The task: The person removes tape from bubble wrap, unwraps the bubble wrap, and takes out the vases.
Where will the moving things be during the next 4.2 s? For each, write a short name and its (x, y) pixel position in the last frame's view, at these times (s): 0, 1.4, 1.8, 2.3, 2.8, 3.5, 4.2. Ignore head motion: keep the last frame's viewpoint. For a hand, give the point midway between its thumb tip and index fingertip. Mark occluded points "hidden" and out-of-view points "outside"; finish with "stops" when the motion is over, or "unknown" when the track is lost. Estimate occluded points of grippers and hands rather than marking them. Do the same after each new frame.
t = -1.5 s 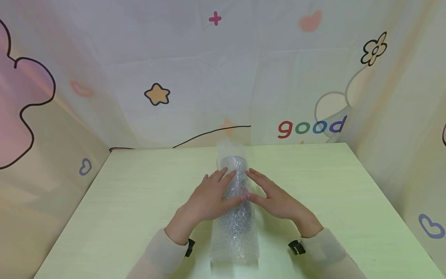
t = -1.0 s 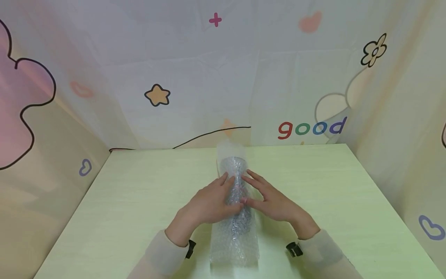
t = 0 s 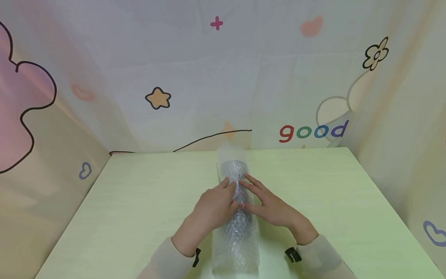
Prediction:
left hand: (237, 188) (232, 194) (231, 194) (231, 194) (231, 196) (231, 195) (232, 185)

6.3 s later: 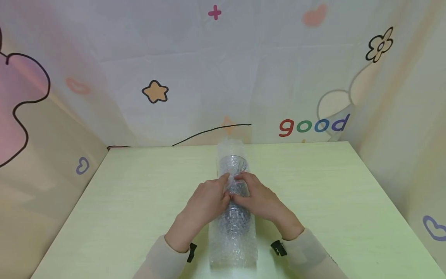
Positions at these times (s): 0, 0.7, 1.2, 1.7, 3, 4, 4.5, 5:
clear bubble wrap sheet: (233, 205) (232, 204) (231, 204) (230, 204) (226, 205) (224, 204) stops
left hand: (229, 180) (229, 180) (228, 180) (224, 179) (217, 179) (210, 181) (207, 181) (205, 182)

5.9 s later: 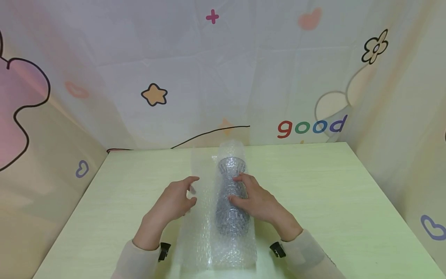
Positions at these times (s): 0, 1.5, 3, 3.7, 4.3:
left hand: (202, 186) (201, 181) (197, 190) (194, 194) (192, 196)

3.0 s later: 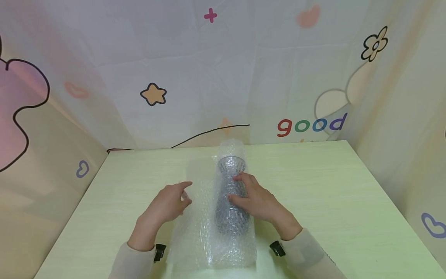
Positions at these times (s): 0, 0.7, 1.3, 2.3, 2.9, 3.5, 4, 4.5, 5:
left hand: (196, 189) (194, 193) (192, 196) (191, 199) stops

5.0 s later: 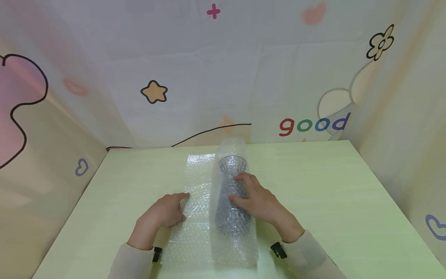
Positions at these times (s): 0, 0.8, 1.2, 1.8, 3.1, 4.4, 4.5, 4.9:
right hand: (233, 184) (234, 184) (233, 183) (233, 184) (232, 190) (223, 195) stops

